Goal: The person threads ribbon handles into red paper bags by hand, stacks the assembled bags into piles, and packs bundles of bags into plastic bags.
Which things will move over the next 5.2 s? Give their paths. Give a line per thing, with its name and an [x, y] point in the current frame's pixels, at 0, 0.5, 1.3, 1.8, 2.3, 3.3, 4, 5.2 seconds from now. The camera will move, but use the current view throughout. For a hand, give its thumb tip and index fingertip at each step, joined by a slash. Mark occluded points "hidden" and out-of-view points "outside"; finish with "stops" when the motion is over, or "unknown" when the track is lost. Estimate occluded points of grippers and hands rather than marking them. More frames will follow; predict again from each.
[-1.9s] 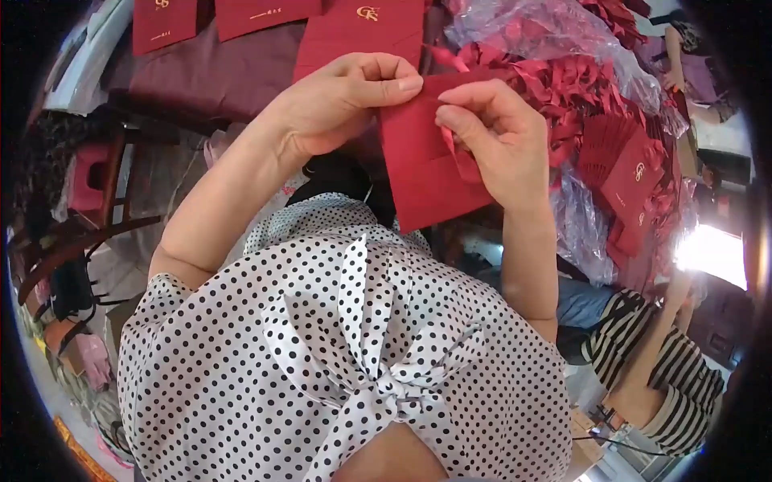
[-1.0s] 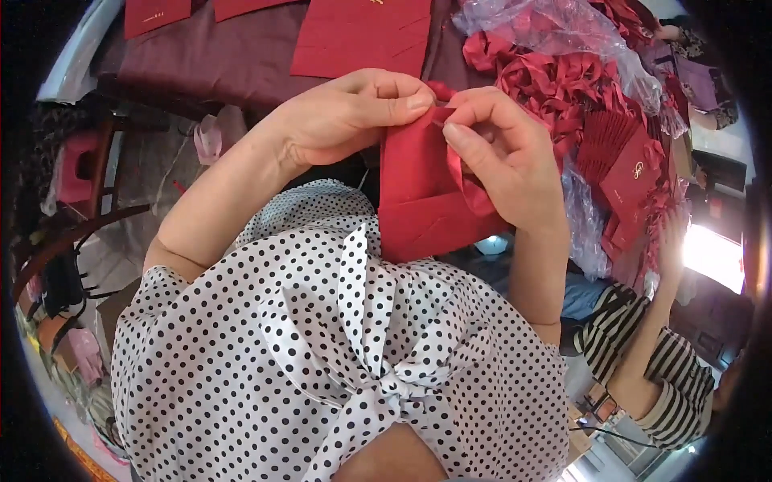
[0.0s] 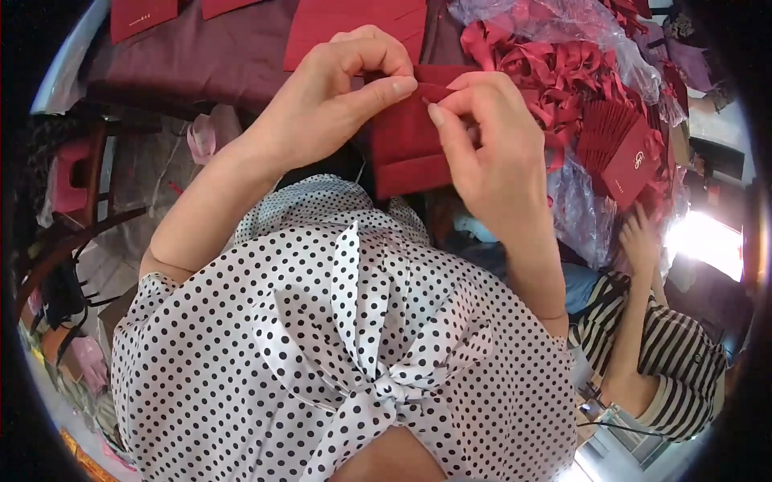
red paper bag with gold logo: [413, 135] [406, 125] [424, 161] [425, 152] [502, 161] [455, 175] [441, 141] [398, 154]
red satin ribbon handle: [466, 101] [476, 34] [441, 132] [404, 63] [521, 97] hidden hidden hidden
left hand: [416, 90]/[405, 87] [399, 94]/[396, 87] [418, 114]/[413, 103] [408, 1]/[413, 20] [419, 38]/[424, 44] [437, 100]/[416, 100] [411, 47]/[399, 38] [420, 106]/[419, 101]
right hand: [442, 115]/[452, 112] [427, 95]/[440, 93] [455, 130]/[465, 109] [453, 173]/[456, 158] [465, 126]/[487, 114] [474, 81]/[468, 80] [556, 64]/[566, 66] [446, 107]/[449, 79]

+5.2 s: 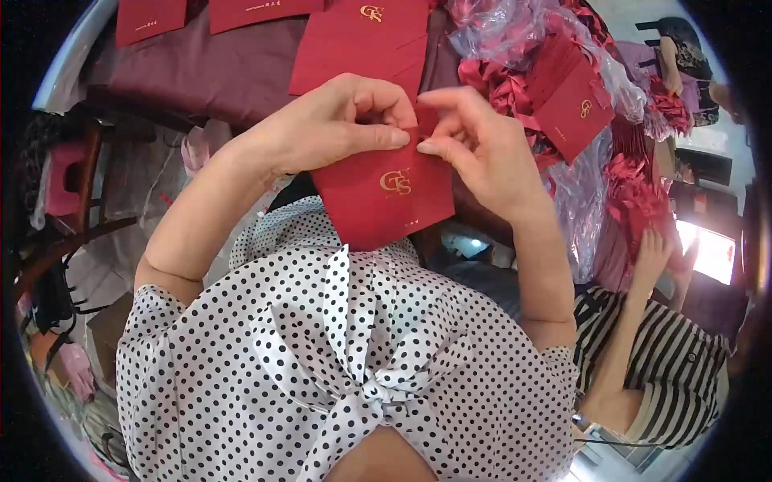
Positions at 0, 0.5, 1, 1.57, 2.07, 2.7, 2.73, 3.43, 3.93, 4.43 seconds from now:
red paper bag with gold logo: [386, 183] [378, 212] [371, 169] [391, 169] [401, 185] [405, 214] [408, 213] [421, 226] [425, 231] [426, 211]
red satin ribbon handle: hidden hidden [345, 94] [392, 78] [409, 107] [410, 147] [414, 143] [412, 137] [431, 153] [438, 117]
red satin ribbon handle: [427, 123] [428, 153] [412, 111] [469, 125] [550, 187] [499, 197] [495, 201] [471, 209] hidden hidden
left hand: [407, 138]/[406, 133] [394, 166]/[397, 169] [347, 33]/[358, 21] [373, 89]/[345, 100] [362, 137]/[349, 133] [375, 171]/[371, 182] [380, 167]/[377, 179] [394, 140]/[409, 148] [417, 155]/[414, 183] [419, 142]/[416, 144]
right hand: [431, 139]/[434, 112] [418, 168]/[426, 151] [446, 158]/[468, 151] [479, 150]/[484, 136] [615, 316]/[620, 249] [522, 236]/[530, 214] [523, 239]/[532, 220] [440, 176]/[439, 162] [438, 208]/[443, 190] [459, 173]/[454, 148]

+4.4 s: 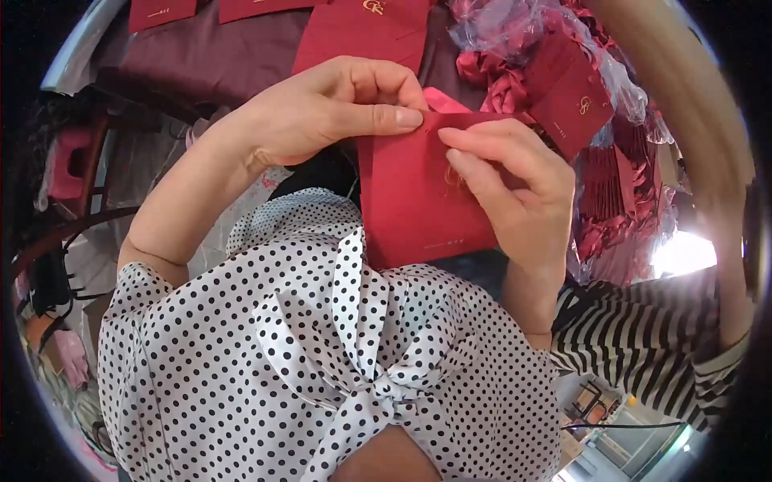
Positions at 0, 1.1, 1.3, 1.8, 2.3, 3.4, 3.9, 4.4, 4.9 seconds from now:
red paper bag with gold logo: [428, 190] [404, 172] [394, 191] [406, 142] [474, 178] [458, 149] [461, 155] [490, 167] [526, 140]
red satin ribbon handle: [443, 101] [429, 77] [424, 101] [427, 49] [520, 122] [511, 104] [527, 113] [560, 132] [602, 115]
red satin ribbon handle: hidden [415, 112] [410, 127] [394, 72] hidden [422, 86] [447, 111] [488, 117] [537, 81]
flat red paper bag with gold logo: [364, 29] [364, 29] [364, 29] [364, 29] [364, 29] [364, 29] [364, 29] [346, 48] [362, 33]
left hand: [423, 122]/[420, 126] [398, 113]/[400, 101] [388, 115]/[394, 99] [394, 132]/[403, 128] [449, 138]/[456, 133] [380, 28]/[387, 40] [375, 67]/[362, 27] [379, 14]/outside outside
right hand: [461, 156]/[457, 130] [421, 124]/[426, 118] [411, 126]/[418, 119] [413, 134]/[424, 116] [471, 143]/[480, 136] [474, 169]/[488, 158] [492, 181]/[507, 175] [529, 193]/[544, 186] [551, 135]/[566, 133]

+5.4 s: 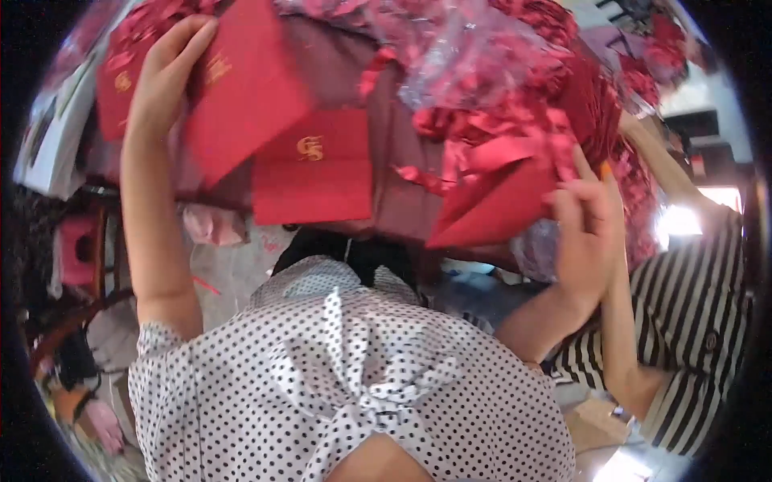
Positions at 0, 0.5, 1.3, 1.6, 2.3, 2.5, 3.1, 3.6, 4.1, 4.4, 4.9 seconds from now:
red paper bag with gold logo: [497, 202] [560, 202] hidden hidden [525, 119] [525, 119] hidden hidden hidden hidden hidden
red satin ribbon handle: [557, 139] [615, 176] hidden hidden hidden hidden hidden hidden hidden hidden hidden
red satin ribbon handle: [495, 154] [565, 154] hidden hidden hidden hidden hidden hidden hidden hidden hidden
flat red paper bag with gold logo: [241, 90] [394, 168] [323, 136] stops
stack of red bags with ribbon handles: [125, 82] [125, 82] [188, 31] [171, 39] [192, 14] [179, 29] [199, 13] [189, 13] outside outside [700, 227]
left hand: [234, 8]/[237, 8] [327, 118]/[320, 106] [177, 56]/[140, 43] [147, 35]/[144, 43] outside [174, 25]/[166, 11] [178, 30]/[177, 4] [178, 31]/[179, 10] [161, 14]/[162, 1] outside [655, 180]/[637, 118]
right hand: [588, 193]/[590, 194] [576, 167]/[577, 172] outside outside outside outside outside [218, 76]/outside outside outside [608, 189]/[583, 152]

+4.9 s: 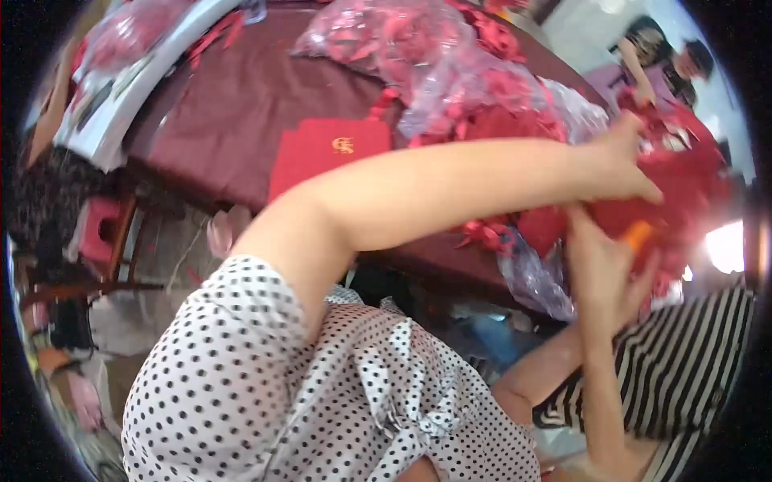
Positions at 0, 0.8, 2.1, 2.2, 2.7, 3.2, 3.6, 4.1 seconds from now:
flat red paper bag with gold logo: [338, 148] [299, 168] [293, 192] [309, 193] [315, 225] [314, 232] [311, 233] [316, 230]
red satin ribbon handle: hidden [401, 205] [313, 166] [321, 168] [358, 181] [351, 186] [354, 186] [342, 186]
left hand: [621, 160]/[593, 104] [310, 200]/[324, 160] [283, 142]/[281, 132] [293, 155]/[290, 148] [337, 166]/[340, 171] [335, 170]/[336, 181] [329, 169]/[337, 181] [337, 172]/[334, 177]
right hand: [574, 186]/[538, 153] [450, 218]/[452, 210] [301, 169]/[310, 162] [314, 179]/[323, 173] [357, 193]/[364, 188] [350, 197]/[359, 191] [354, 193]/[363, 188] [350, 193]/[353, 186]

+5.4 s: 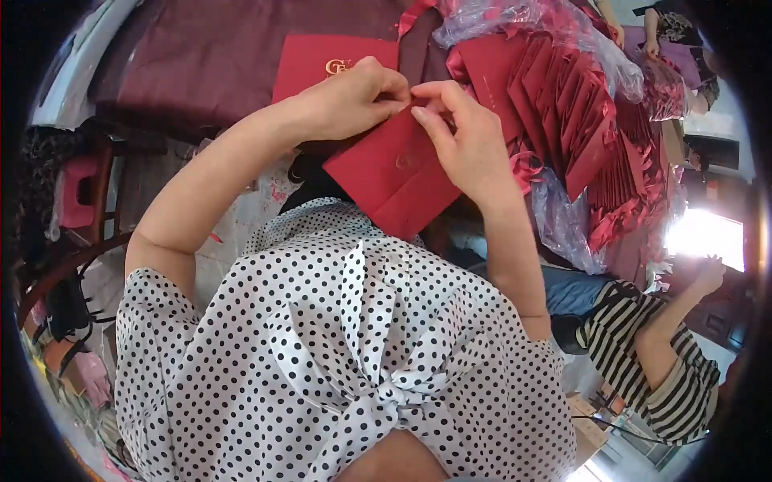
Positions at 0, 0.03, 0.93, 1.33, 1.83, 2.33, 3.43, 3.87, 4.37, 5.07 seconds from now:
flat red paper bag with gold logo: [398, 171] [399, 171] [384, 156] [395, 152] [409, 133] [398, 161] [416, 160] [408, 179] [416, 192] [397, 170]
red satin ribbon handle: [414, 101] [416, 101] [451, 128] [503, 152] [514, 196] [476, 203] [507, 167] [495, 188] [506, 209] [447, 124]
left hand: [396, 107]/[402, 98] [397, 108]/[401, 100] [361, 141]/[346, 127] [357, 102]/[351, 97] [371, 89]/[355, 90] [393, 122]/[389, 117] [386, 111]/[390, 102] [382, 112]/[392, 112] [388, 117]/[392, 128] [388, 102]/[390, 103]
right hand: [419, 104]/[426, 87] [421, 104]/[428, 88] [448, 139]/[459, 101] [575, 274]/[555, 220] [539, 350]/[558, 296] [441, 133]/[439, 109] [422, 110]/[423, 102] [421, 128]/[424, 114] [432, 139]/[435, 124] [426, 124]/[429, 112]

